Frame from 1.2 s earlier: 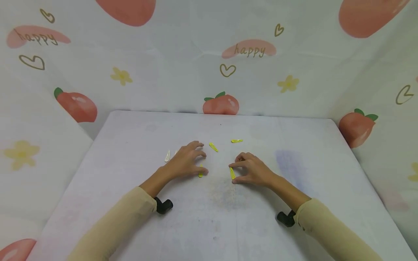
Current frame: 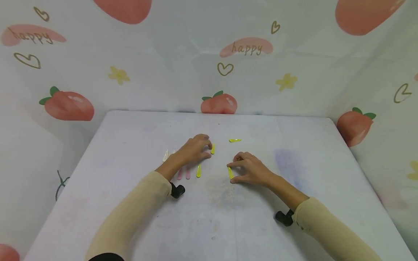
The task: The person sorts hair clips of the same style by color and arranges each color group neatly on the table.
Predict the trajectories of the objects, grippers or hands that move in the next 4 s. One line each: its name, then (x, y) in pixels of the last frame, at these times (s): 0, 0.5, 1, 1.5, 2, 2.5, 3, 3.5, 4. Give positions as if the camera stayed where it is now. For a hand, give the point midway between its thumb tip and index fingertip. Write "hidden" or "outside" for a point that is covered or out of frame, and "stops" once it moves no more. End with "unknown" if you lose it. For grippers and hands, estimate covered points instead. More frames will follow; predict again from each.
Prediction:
yellow hair clip: (213, 149) (213, 149) (206, 166) (206, 170) stops
yellow hair clip: (231, 173) (231, 173) (232, 173) (231, 173) (221, 171) (213, 171) stops
left hand: (209, 153) (213, 151) (205, 168) (205, 173) stops

